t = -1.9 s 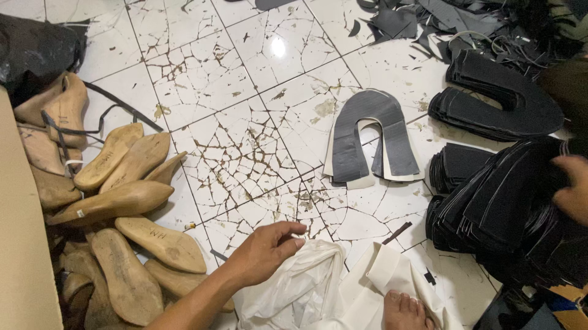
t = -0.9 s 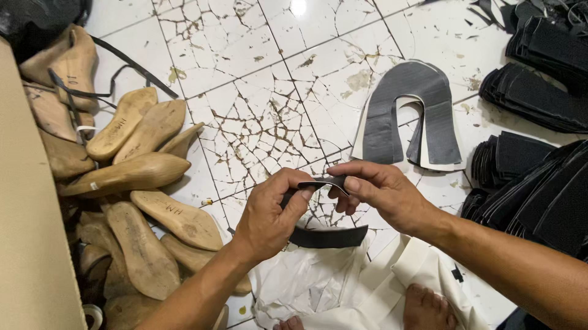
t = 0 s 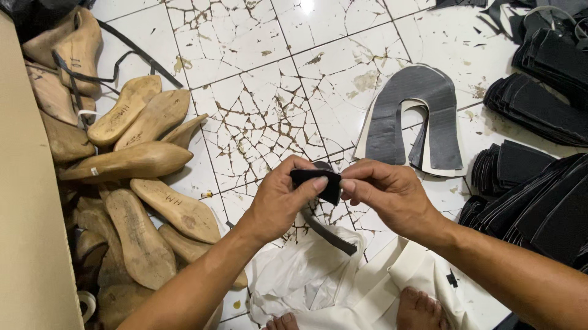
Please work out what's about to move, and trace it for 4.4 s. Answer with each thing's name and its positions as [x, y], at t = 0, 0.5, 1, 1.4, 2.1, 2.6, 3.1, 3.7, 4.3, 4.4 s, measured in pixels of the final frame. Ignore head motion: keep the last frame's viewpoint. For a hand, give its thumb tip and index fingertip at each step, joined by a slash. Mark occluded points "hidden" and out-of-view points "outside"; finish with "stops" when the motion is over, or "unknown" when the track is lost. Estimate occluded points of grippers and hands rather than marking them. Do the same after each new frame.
black U-shaped shoe upper piece: [320, 191] [326, 196] [315, 221] [321, 226] [292, 254] [291, 253] [291, 256] stops
left hand: [322, 181]/[319, 178] [322, 202]/[327, 192] [331, 203]/[326, 195] [326, 206]/[328, 206] [316, 224]/[316, 216] [316, 233]/[316, 223] [316, 238]/[318, 227] stops
right hand: [347, 187]/[338, 185] [351, 189]/[343, 184] [348, 198]/[337, 191] [352, 208]/[343, 203] [337, 220]/[329, 224] [334, 232]/[331, 237] [336, 235]/[332, 239] [339, 237]/[334, 239] stops

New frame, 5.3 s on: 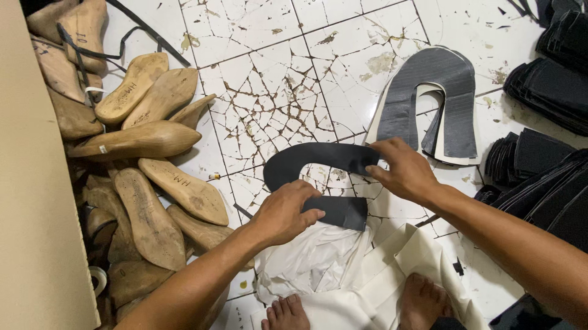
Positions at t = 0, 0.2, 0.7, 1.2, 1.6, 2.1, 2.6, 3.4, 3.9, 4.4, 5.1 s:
black U-shaped shoe upper piece: [299, 165] [297, 163] [298, 167] [300, 172] [324, 207] [317, 187] [327, 227] [324, 216] [325, 218] [329, 226] [331, 223]
left hand: [320, 215]/[316, 197] [326, 216]/[323, 199] [330, 216]/[328, 199] [335, 221]/[341, 182] [326, 199]/[323, 192] [329, 204]/[325, 196] [326, 196]/[334, 194] [328, 207]/[335, 213] [329, 205]/[332, 209] [327, 214]/[327, 214] [331, 219]/[326, 219]
right hand: [368, 168]/[371, 145] [368, 176]/[364, 150] [360, 184]/[364, 162] [345, 194]/[352, 191] [349, 195]/[338, 198] [348, 190]/[344, 187] [345, 198]/[341, 191] [345, 215]/[339, 202] [342, 214]/[336, 201] [342, 216]/[336, 213] [343, 217]/[343, 218]

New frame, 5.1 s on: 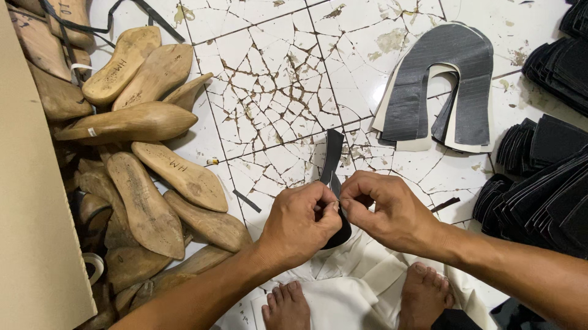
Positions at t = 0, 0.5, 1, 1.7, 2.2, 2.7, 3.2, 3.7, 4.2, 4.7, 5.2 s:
black U-shaped shoe upper piece: [334, 213] [336, 219] [334, 221] [335, 221] [334, 226] [327, 239] [327, 242] [327, 239] [328, 241] [327, 236] [325, 219]
right hand: [347, 206]/[346, 207] [350, 207]/[345, 211] [347, 206]/[342, 212] [349, 211]/[340, 214] [347, 214]/[345, 216] [343, 218]/[341, 222] [344, 218]/[342, 223] [346, 211]/[342, 218] [346, 212]/[345, 216] [346, 214]/[342, 222] [344, 214]/[341, 222]

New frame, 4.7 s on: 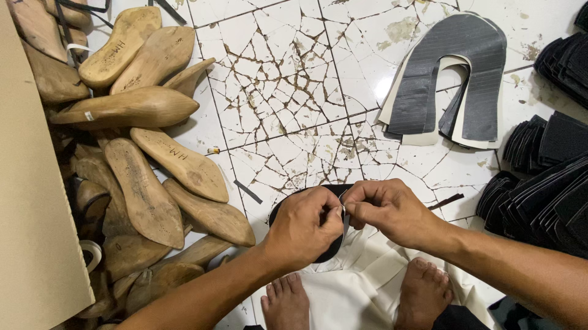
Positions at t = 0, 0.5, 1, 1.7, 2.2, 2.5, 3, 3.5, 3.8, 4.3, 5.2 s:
black U-shaped shoe upper piece: [329, 229] [328, 212] [330, 191] [332, 188] [334, 196] [336, 189] [335, 197] [337, 193] [331, 195] [347, 158] [338, 171]
left hand: [337, 212]/[333, 210] [335, 210]/[335, 208] [335, 213]/[334, 214] [338, 209]/[335, 209] [338, 209]/[337, 208] [337, 210]/[334, 207] [338, 206]/[339, 203] [337, 214]/[335, 203] [321, 194]/[323, 175] [339, 180]/[334, 149] [333, 183]/[338, 154]
right hand: [349, 207]/[344, 215] [347, 208]/[344, 215] [348, 211]/[348, 215] [349, 207]/[349, 211] [350, 211]/[349, 210] [351, 211]/[350, 211] [350, 208]/[349, 210] [351, 210]/[348, 211] [366, 188]/[366, 162] [359, 167]/[358, 164] [356, 188]/[342, 189]

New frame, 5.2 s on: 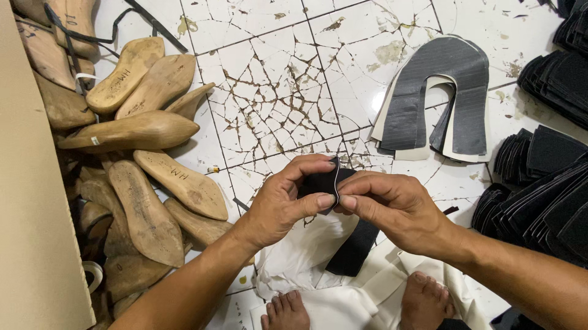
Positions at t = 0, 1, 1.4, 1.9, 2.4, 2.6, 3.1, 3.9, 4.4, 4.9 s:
left hand: [328, 200]/[332, 171] [338, 201]/[337, 171] [337, 199]/[336, 172] [335, 198]/[328, 166] [333, 199]/[325, 168] [333, 199]/[326, 168] [332, 199]/[327, 170] [333, 194]/[324, 168] [335, 192]/[323, 165] [338, 191]/[328, 166]
right hand: [350, 204]/[337, 205] [357, 205]/[344, 202] [358, 203]/[346, 202] [357, 200]/[343, 202] [352, 202]/[341, 202] [352, 201]/[342, 201] [354, 201]/[340, 203] [351, 198]/[339, 199] [350, 194]/[341, 196] [351, 193]/[350, 200]

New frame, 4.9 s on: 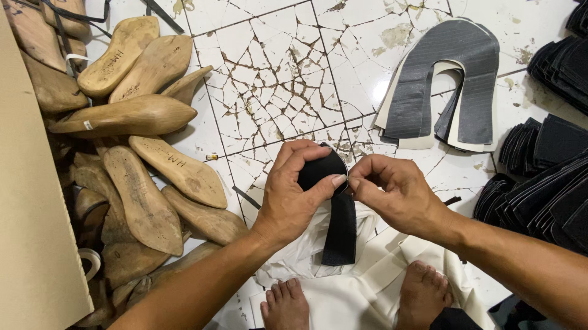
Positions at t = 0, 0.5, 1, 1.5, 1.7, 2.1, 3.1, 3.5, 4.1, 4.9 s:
black U-shaped shoe upper piece: [333, 180] [337, 190] [339, 196] [344, 203] [343, 203] [344, 200] [344, 198] [344, 198] [346, 201] [347, 203]
left hand: [340, 180]/[330, 154] [341, 188]/[339, 182] [342, 191]/[338, 191] [339, 199]/[337, 201] [339, 200]/[333, 202] [336, 195]/[334, 197] [334, 190]/[331, 192] [334, 189]/[327, 188] [337, 194]/[332, 189] [340, 194]/[335, 193]
right hand: [354, 182]/[352, 189] [355, 184]/[355, 188] [352, 192]/[353, 192] [352, 201]/[352, 198] [352, 204]/[352, 201] [351, 198]/[349, 200] [353, 193]/[350, 198] [348, 191]/[342, 196] [352, 192]/[347, 195] [355, 195]/[353, 198]

